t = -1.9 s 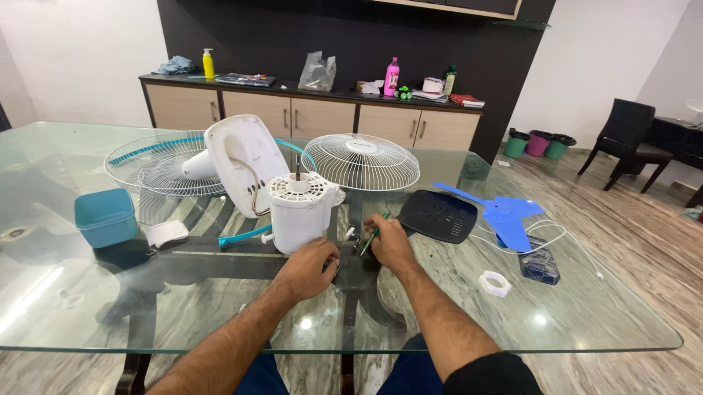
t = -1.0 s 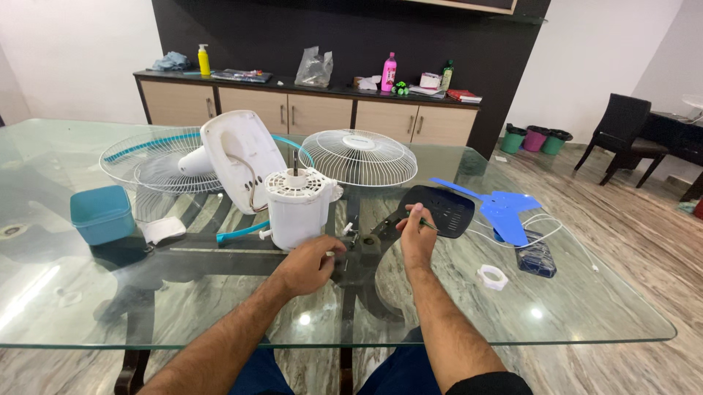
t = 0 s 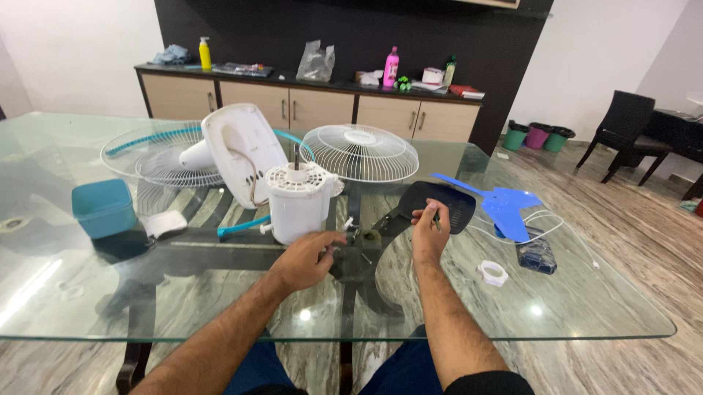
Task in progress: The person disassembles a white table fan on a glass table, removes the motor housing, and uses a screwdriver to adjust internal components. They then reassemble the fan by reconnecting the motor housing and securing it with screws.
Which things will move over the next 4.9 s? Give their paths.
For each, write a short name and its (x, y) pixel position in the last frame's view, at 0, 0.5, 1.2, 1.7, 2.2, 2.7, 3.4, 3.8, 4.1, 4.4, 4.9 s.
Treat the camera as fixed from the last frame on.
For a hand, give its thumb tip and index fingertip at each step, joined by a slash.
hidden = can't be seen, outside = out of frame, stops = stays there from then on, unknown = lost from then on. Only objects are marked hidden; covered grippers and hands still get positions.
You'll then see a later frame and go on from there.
white fan motor housing: (299, 203) (299, 203) (299, 203) (299, 203) (299, 203) (299, 203) (299, 203) (321, 203) (318, 199) (329, 197) (337, 211)
green-handled screwdriver: (435, 218) (450, 221) (409, 222) (419, 221) (401, 224) (395, 240) (391, 239) (390, 235) stops
left hand: (328, 254)/(342, 240) (355, 271)/(363, 258) (366, 264)/(367, 253) (376, 281)/(387, 267) (375, 267)/(378, 251) (382, 282)/(385, 265) (376, 266)/(378, 254) (342, 196)/(327, 174) (331, 208)/(326, 180) (343, 234)/(343, 207) (341, 250)/(343, 215)
right hand: (432, 203)/(424, 201) (455, 207)/(449, 204) (406, 218)/(405, 209) (411, 210)/(408, 209) (389, 216)/(389, 210) (381, 236)/(384, 225) (378, 235)/(380, 224) (380, 224)/(378, 216) (381, 219)/(380, 212) (382, 217)/(381, 210) (374, 227)/(377, 211)

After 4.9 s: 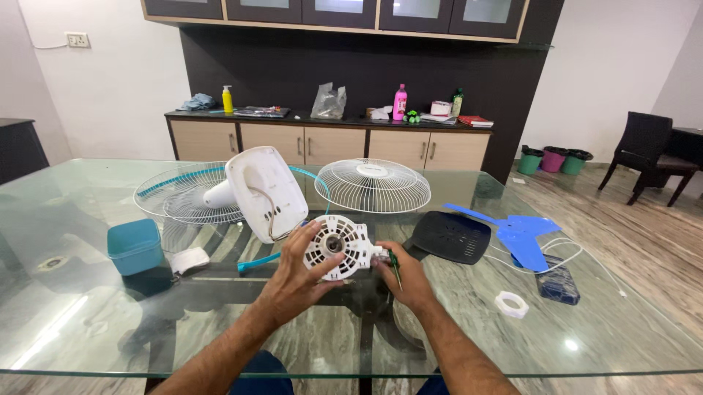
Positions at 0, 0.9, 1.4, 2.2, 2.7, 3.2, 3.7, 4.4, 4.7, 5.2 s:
white fan motor housing: (336, 247) (325, 260) (325, 259) (333, 266) (324, 257) (316, 238) (316, 228) (315, 226) (316, 231) (308, 230)
green-handled screwdriver: (394, 267) (399, 273) (397, 269) (387, 274) (389, 277) (404, 261) (408, 257) (418, 252) (428, 257) (434, 250)
left hand: (341, 286)/(341, 252) (331, 297)/(298, 226) (331, 299)/(301, 229) (337, 301)/(321, 239) (328, 286)/(317, 231) (324, 268)/(334, 218) (325, 256)/(341, 214) (337, 265)/(343, 234) (348, 265)/(351, 246) (341, 280)/(336, 278)
right hand: (375, 261)/(377, 244) (379, 261)/(379, 245) (380, 258)/(379, 241) (373, 269)/(374, 248) (379, 269)/(380, 249) (397, 252)/(399, 244) (402, 248)/(402, 243) (409, 240)/(406, 238) (419, 236)/(411, 233) (427, 235)/(425, 236)

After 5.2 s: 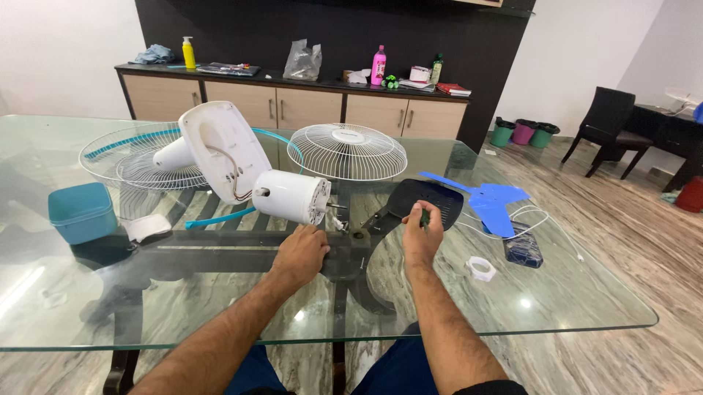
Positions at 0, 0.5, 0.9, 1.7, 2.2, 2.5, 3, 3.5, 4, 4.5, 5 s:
white fan motor housing: (292, 197) (292, 197) (292, 197) (292, 197) (298, 195) (295, 193) (287, 202) (288, 202) (290, 206) (285, 210) (284, 218)
green-handled screwdriver: (424, 218) (415, 220) (394, 230) (381, 224) (375, 239) (370, 233) (368, 234) (369, 234) (369, 239) (378, 230) (378, 230)
left hand: (327, 248)/(322, 246) (325, 244)/(324, 242) (325, 244)/(319, 239) (325, 245)/(325, 243) (316, 211)/(308, 191) (318, 218)/(310, 178) (311, 241)/(290, 193) (308, 232)/(292, 193) (305, 234)/(296, 187) (304, 230)/(280, 196) (278, 216)/(246, 202)
right hand: (418, 203)/(414, 203) (410, 209)/(410, 203) (388, 226)/(392, 219) (390, 228)/(392, 215) (389, 240)/(386, 226) (387, 236)/(387, 222) (386, 231)/(389, 225) (388, 230)/(391, 225) (389, 232)/(392, 227) (324, 220)/(332, 226) (328, 233)/(329, 231)

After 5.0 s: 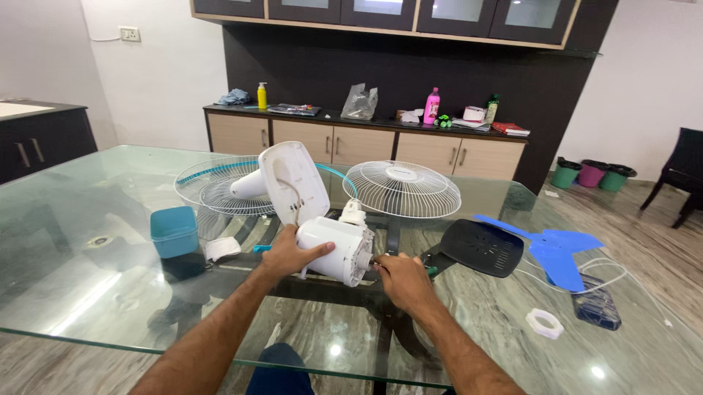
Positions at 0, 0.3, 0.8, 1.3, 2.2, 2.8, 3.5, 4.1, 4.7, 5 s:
white fan motor housing: (334, 249) (333, 251) (333, 255) (344, 246) (339, 260) (330, 257) (343, 253) stops
teal plastic tub: (175, 232) (175, 232) (175, 232) (175, 232) (175, 232) (175, 232) (175, 232) (175, 232) (139, 221) (155, 234)
left hand: (329, 247)/(300, 232) (327, 257)/(298, 235) (323, 283)/(296, 247) (366, 221)/(355, 201) (342, 251)/(330, 235) (348, 233)/(342, 214) (353, 226)/(339, 218) (343, 233)/(338, 219) (142, 252)/(143, 242) (142, 255)/(155, 231)
right hand: (376, 268)/(376, 265) (379, 268)/(376, 262) (383, 272)/(381, 264) (383, 268)/(382, 260) (342, 281)/(371, 231) (343, 286)/(372, 228) (349, 271)/(378, 217) (371, 229)/(370, 223) stops

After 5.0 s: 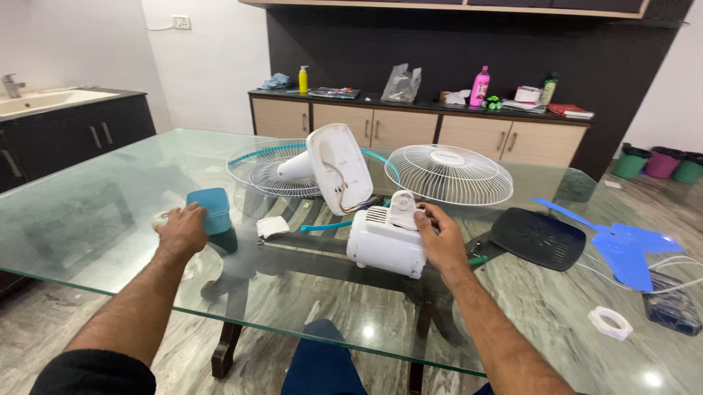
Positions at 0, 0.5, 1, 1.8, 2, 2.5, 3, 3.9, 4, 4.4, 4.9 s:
white fan motor housing: (388, 240) (387, 241) (388, 242) (392, 250) (394, 247) (397, 251) (396, 250) (387, 245) stops
left hand: (196, 229)/(207, 207) (260, 243)/(262, 240) (267, 243)/(267, 233) (449, 203)/(453, 197) (454, 214)/(458, 209) (437, 221)/(452, 196) (438, 217)/(453, 192) (408, 226)/(410, 206) (407, 225)/(404, 205) stops
right hand: (417, 214)/(415, 208) (416, 219)/(416, 211) (416, 216)/(414, 209) (418, 219)/(418, 218) (421, 221)/(422, 224) (421, 220)/(431, 205) (426, 217)/(434, 206) (431, 216)/(431, 208) (433, 212)/(432, 205) (418, 214)/(420, 208) (418, 214)/(421, 210)

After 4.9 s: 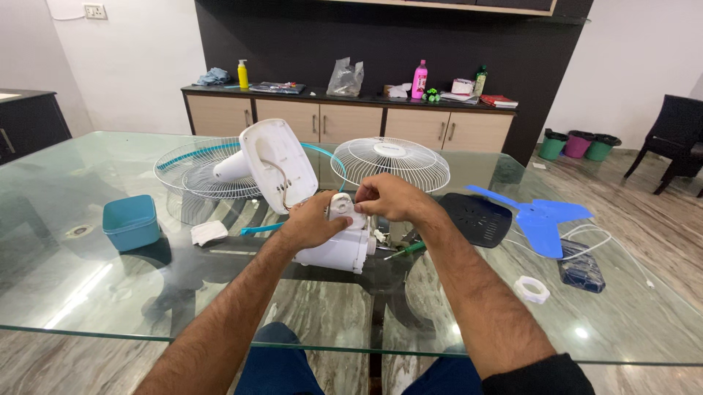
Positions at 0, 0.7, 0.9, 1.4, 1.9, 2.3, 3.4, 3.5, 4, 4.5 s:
left hand: (350, 223)/(344, 205) (348, 219)/(340, 198) (347, 217)/(336, 196) (342, 210)/(336, 200) (338, 207)/(327, 205) stops
right hand: (358, 209)/(362, 205) (357, 206)/(356, 201) (356, 203)/(353, 198) (355, 202)/(354, 198) (369, 205)/(364, 192) (423, 213)/(419, 211) (410, 244)/(405, 242) (413, 243)/(409, 240) (407, 238)/(408, 232) (417, 239)/(413, 232)

